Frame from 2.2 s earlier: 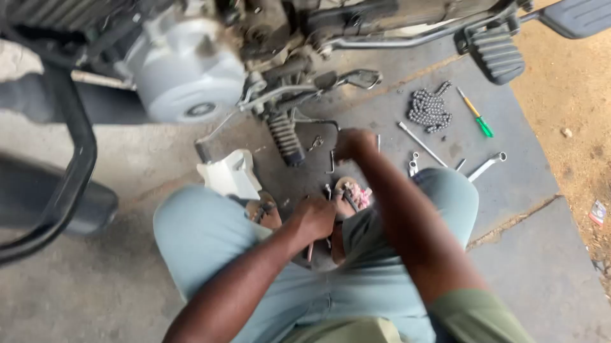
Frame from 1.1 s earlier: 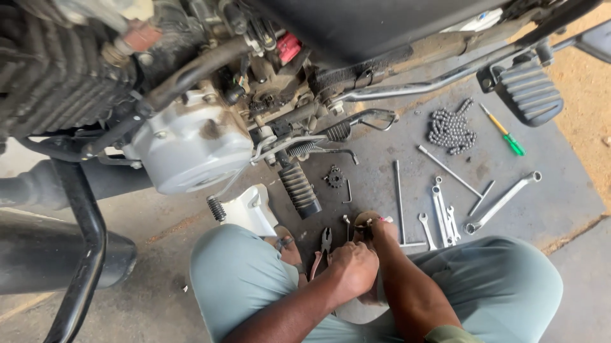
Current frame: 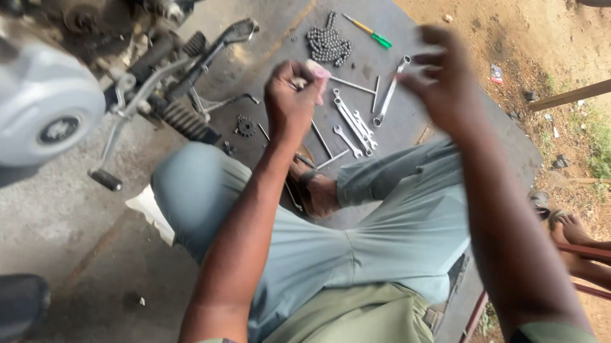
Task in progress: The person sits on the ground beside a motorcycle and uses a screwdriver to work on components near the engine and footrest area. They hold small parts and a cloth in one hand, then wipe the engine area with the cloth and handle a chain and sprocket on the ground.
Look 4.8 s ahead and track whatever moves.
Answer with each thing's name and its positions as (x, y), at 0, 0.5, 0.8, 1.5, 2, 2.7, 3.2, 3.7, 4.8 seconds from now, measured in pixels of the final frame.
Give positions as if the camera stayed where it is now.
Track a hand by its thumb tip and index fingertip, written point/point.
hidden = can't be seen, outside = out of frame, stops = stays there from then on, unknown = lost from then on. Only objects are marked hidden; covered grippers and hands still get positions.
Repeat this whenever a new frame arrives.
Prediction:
pink and white cloth rag: (311, 76) (183, 103) (185, 121) (212, 110) (214, 108) (207, 112) (213, 123) (207, 195) (223, 158)
steel T-handle socket wrench: (322, 140) (322, 140) (322, 140) (322, 140) (320, 116) (288, 117) (297, 85) hidden (302, 97)
left hand: (323, 76)/(315, 75) (198, 97)/(185, 105) (186, 120)/(189, 118) (215, 110)/(220, 109) (221, 107)/(224, 105) (218, 111)/(219, 103) (223, 123)/(223, 115) (219, 184)/(209, 188) (236, 149)/(232, 148)
right hand: (399, 79)/(424, 37) (507, 41)/(511, 19) (383, 119)/(382, 113) (349, 153)/(350, 146) (338, 149)/(340, 146) (315, 140)/(319, 135) (311, 98)/(305, 103) (221, 78)/(217, 75) (312, 122)/(301, 120)

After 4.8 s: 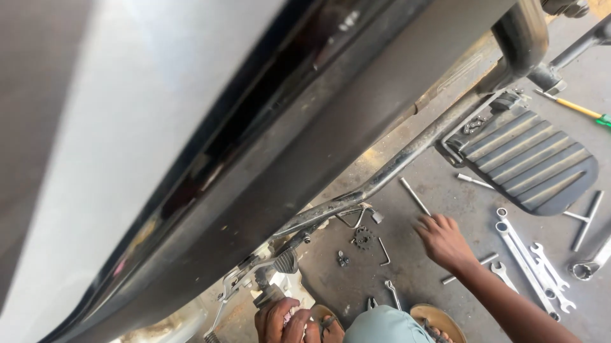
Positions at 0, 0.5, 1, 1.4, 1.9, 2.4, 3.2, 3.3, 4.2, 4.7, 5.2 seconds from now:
pink and white cloth rag: (296, 318) (281, 342) (286, 311) (298, 328) (296, 334) (293, 327) (295, 323) (295, 323) (289, 321) (282, 330) (312, 319)
steel T-handle socket wrench: (420, 203) (438, 238) (431, 206) (432, 217) (391, 189) (351, 161) hidden hidden (399, 172) (475, 257) (438, 199)
left hand: (309, 317)/(306, 313) (302, 340)/(298, 334) (295, 309)/(299, 311) (302, 323)/(308, 327) (298, 329)/(305, 330) (295, 325)/(304, 327) (298, 321)/(305, 321) (297, 322)/(304, 321) (293, 322)/(301, 318) (290, 323)/(297, 322) (316, 324)/(314, 315)
right hand: (425, 235)/(412, 223) (332, 165)/(327, 156) (452, 248)/(456, 236) (456, 257)/(467, 253) (320, 151)/(317, 146) (373, 189)/(373, 180) (319, 144)/(315, 138) (322, 148)/(321, 144) (415, 196)/(413, 179) (433, 239)/(428, 223) (391, 204)/(385, 198)

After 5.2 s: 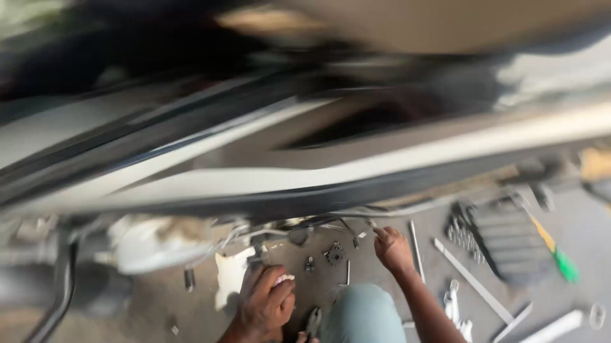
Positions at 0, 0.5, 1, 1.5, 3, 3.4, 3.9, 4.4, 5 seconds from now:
pink and white cloth rag: (284, 281) (273, 285) (259, 285) (271, 279) (232, 238) (243, 239) (241, 253) (224, 272) (54, 252)
long screwdriver with yellow handle: hidden hidden hidden hidden (377, 223) (389, 216) (395, 300) outside outside
left hand: (284, 287)/(288, 278) (277, 295)/(276, 293) (277, 281)/(252, 286) (294, 283)/(261, 283) (248, 238)/(230, 232) (258, 239)/(241, 239) (252, 251)/(237, 248) (238, 270)/(232, 259) (10, 243)/(63, 225)
right hand: (377, 239)/(375, 231) (359, 191)/(360, 190) (358, 178)/(361, 175) (367, 200)/(368, 195) (368, 237)/(377, 233) (388, 226)/(393, 226) (387, 281)/(400, 270) outside outside

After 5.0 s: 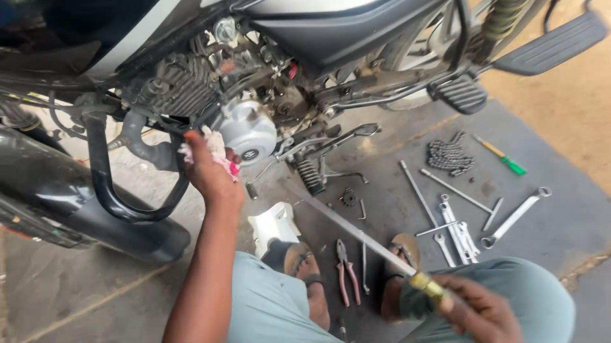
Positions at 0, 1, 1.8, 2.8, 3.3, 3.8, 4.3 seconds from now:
pink and white cloth rag: (218, 152) (304, 172) (304, 169) (320, 176) (321, 176) (323, 180) (314, 175)
long screwdriver with yellow handle: (387, 255) (332, 178) (330, 178) (340, 179) (340, 174) (351, 183) (337, 174)
left hand: (203, 138)/(217, 139) (317, 168)/(306, 152) (318, 165)/(309, 148) (333, 177)/(323, 155) (333, 173)/(323, 154) (336, 183)/(325, 156) (327, 172)/(319, 157)
right hand: (441, 300)/(436, 281) (354, 222)/(354, 195) (357, 221)/(356, 196) (361, 220)/(362, 195) (367, 212)/(362, 191) stops

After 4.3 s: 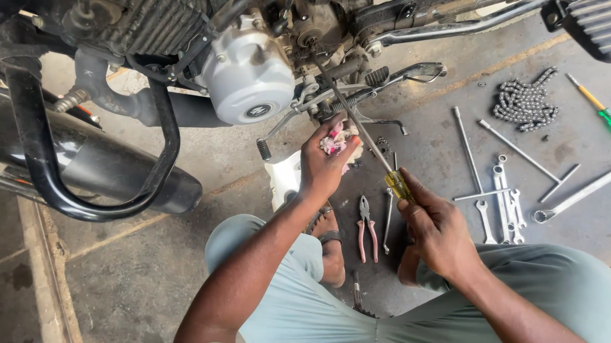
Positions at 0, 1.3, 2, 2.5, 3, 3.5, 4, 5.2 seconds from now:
pink and white cloth rag: (339, 142) (337, 155) (340, 162) (339, 163) (341, 166) (341, 166) (325, 160) (317, 158)
long screwdriver with yellow handle: (370, 145) (384, 139) (374, 141) (366, 138) (379, 131) (369, 139) (381, 139) (370, 151)
left hand: (357, 141)/(347, 117) (350, 145)/(348, 142) (354, 153)/(353, 148) (353, 155)/(353, 148) (355, 154)/(353, 148) (354, 154)/(353, 147) (334, 146)/(331, 137) (327, 142)/(323, 134)
right hand: (406, 204)/(405, 172) (412, 189)/(412, 157) (416, 187)/(410, 162) (407, 190)/(400, 162) (417, 188)/(413, 160) (407, 196)/(405, 161) (414, 199)/(409, 171) (409, 208)/(400, 176)

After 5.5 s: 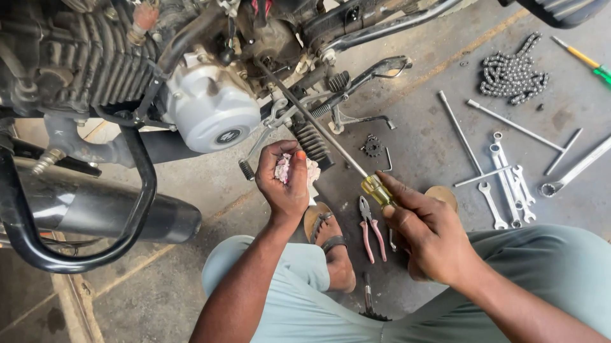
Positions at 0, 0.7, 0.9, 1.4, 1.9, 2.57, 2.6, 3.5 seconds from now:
long screwdriver with yellow handle: (340, 148) (347, 143) (350, 160) (360, 150) (353, 141) (357, 122) (355, 122) (336, 129)
left hand: (300, 155)/(293, 147) (301, 154)/(296, 145) (301, 153)/(295, 145) (304, 152)/(298, 145) (313, 154)/(307, 146) stops
right hand: (386, 213)/(377, 179) (385, 200)/(380, 163) (381, 204)/(376, 168) (387, 199)/(388, 162) (391, 164)/(385, 139) (408, 167)/(402, 135) (410, 168)/(403, 136) (383, 175)/(367, 141)

